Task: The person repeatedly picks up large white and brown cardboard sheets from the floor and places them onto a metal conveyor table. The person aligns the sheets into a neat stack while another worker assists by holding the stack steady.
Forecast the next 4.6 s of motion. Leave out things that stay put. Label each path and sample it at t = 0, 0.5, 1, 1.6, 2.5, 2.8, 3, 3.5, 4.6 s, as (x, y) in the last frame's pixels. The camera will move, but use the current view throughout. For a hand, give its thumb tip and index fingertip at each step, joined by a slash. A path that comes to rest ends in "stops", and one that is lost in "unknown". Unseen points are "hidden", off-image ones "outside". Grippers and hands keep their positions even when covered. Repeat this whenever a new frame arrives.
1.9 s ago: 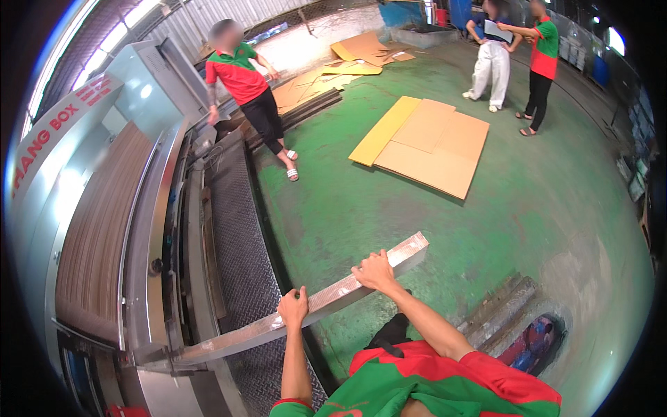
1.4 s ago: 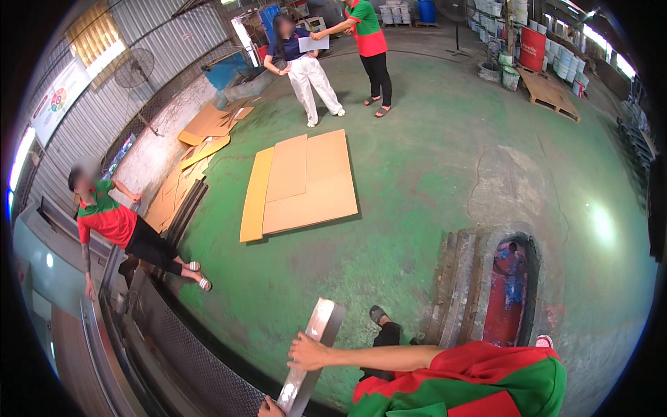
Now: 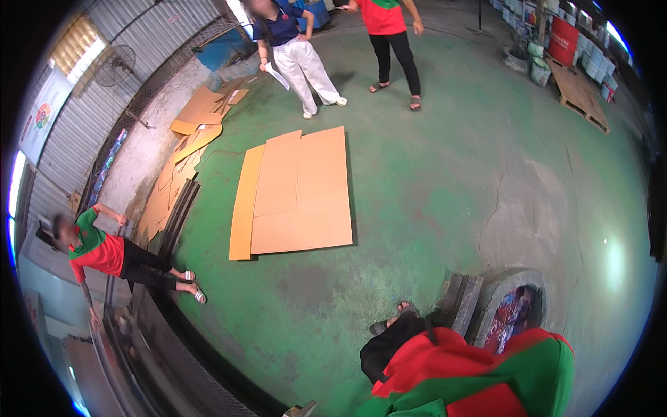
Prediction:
left hand: outside outside (290, 410)/(285, 408) (275, 404)/(275, 408) (270, 403)/(280, 412) (274, 402)/(280, 410) (274, 401)/(284, 409) outside unknown
right hand: (482, 334)/(487, 329) (473, 320)/(478, 318) (410, 278)/(413, 279) (424, 217)/(434, 209) (428, 266)/(428, 268) (415, 290)/(421, 289) (376, 303)/(384, 300) outside/(266, 412) outside

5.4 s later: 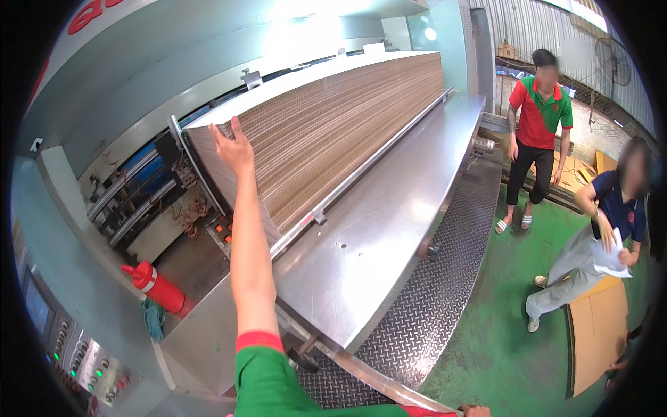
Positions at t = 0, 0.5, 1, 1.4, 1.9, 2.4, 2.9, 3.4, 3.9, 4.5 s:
left hand: (236, 118)/(211, 125) (242, 119)/(206, 127) (239, 121)/(206, 127) (237, 127)/(206, 130) (239, 135)/(210, 135) (248, 147)/(220, 146) (273, 191)/(244, 191) (293, 280)/(279, 266) (305, 298)/(283, 297) (260, 168)/(235, 148)
right hand: (452, 416)/(461, 409) outside/(461, 413) outside/(459, 416) outside/(459, 414) (446, 416)/(458, 413) (450, 415)/(461, 411) (451, 414)/(462, 410) (453, 412)/(463, 409) (456, 410)/(467, 411) (481, 408)/(486, 414)

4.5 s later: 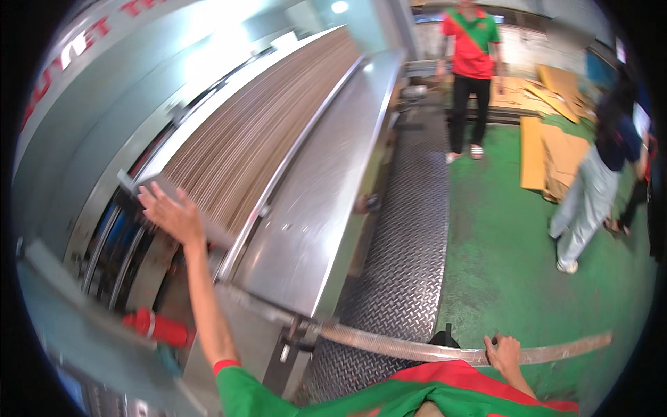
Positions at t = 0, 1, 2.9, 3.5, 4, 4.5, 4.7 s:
left hand: (189, 186)/(164, 179) (223, 158)/(201, 140) (215, 164)/(195, 147) (281, 249)/(265, 246) (280, 248)/(266, 246) (285, 259)/(267, 258) (293, 259)/(272, 263)

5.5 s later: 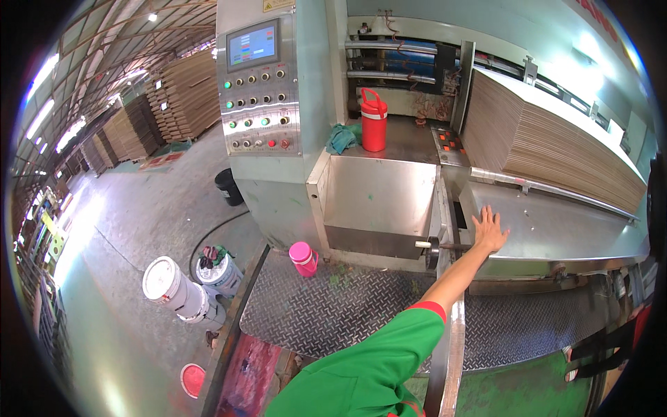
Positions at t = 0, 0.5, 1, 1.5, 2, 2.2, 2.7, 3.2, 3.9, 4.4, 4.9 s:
left hand: (507, 232)/(495, 213) (508, 236)/(496, 216) (503, 284)/(504, 255) (396, 332)/(385, 331) (324, 397)/(321, 414) (398, 408)/outside (508, 398)/(564, 416) (502, 395)/(525, 416) (511, 156)/(518, 144) (527, 113)/(498, 98) (536, 98)/(509, 85)
right hand: (476, 405)/outside (470, 395)/(467, 408) (457, 383)/(460, 397) (457, 382)/(461, 398) (450, 381)/(439, 399) (451, 381)/(438, 400) (456, 375)/(437, 393) (455, 378)/(436, 396) (449, 380)/(437, 398) (446, 382)/(439, 397) (443, 388)/(436, 402)

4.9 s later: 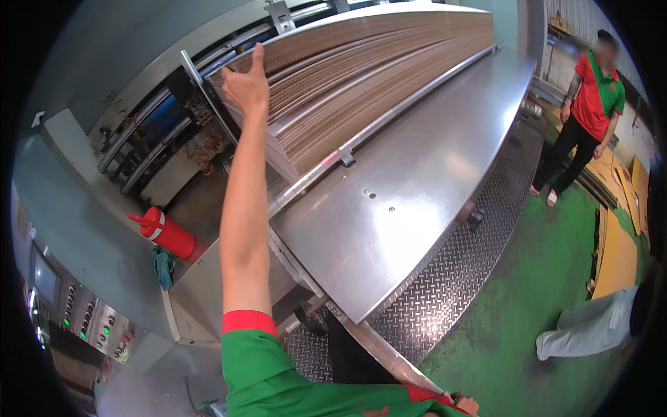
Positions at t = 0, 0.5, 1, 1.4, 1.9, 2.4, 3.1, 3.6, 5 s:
stack of white and brown cardboard sheets: (349, 73) (359, 76) (358, 68) (322, 77) (299, 80) (309, 79) (319, 73) (319, 76) (308, 94)
left hand: (264, 47)/(228, 66) (273, 72)/(233, 84) (274, 78)/(234, 91) (249, 117)/(243, 114) (233, 80)/(229, 84) (228, 62)/(225, 62) (240, 90)/(235, 86) (237, 93)/(235, 85) (228, 46)/(225, 44)
right hand: (447, 390)/(455, 396) (442, 394)/(453, 397) (449, 383)/(454, 384) (393, 213)/(397, 179) (275, 64)/(291, 41) (251, 55)/(273, 29) (270, 89)/(291, 55) (274, 88)/(301, 55) (251, 33)/(262, 38)

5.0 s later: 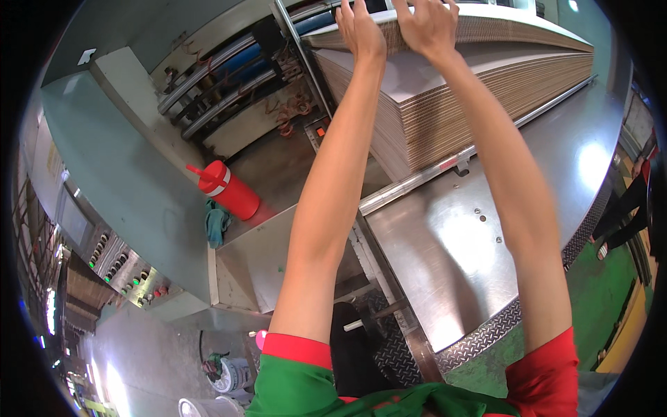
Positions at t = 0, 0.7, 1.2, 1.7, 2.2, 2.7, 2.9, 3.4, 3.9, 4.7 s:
stack of white and brown cardboard sheets: (443, 83) (465, 59) (452, 78) (451, 72) (453, 77) (447, 68) (451, 73) (474, 67) (501, 69) (501, 69)
left hand: outside (363, 68)/(349, 61) (356, 57)/(344, 52) (374, 85)/(363, 79) (375, 52)/(355, 48) (369, 16)/(350, 24) (391, 80)/(355, 78) (422, 70)/(367, 59) (418, 67)/(377, 50) (411, 104)/(361, 93)
right hand: outside/(400, 2) (423, 57)/(456, 37) (434, 57)/(457, 38) (442, 64)/(467, 48) (404, 45)/(401, 47) (393, 11)/(396, 8) (432, 103)/(440, 74) (450, 276)/(459, 252) (469, 373)/(479, 360) (482, 407)/(485, 403)

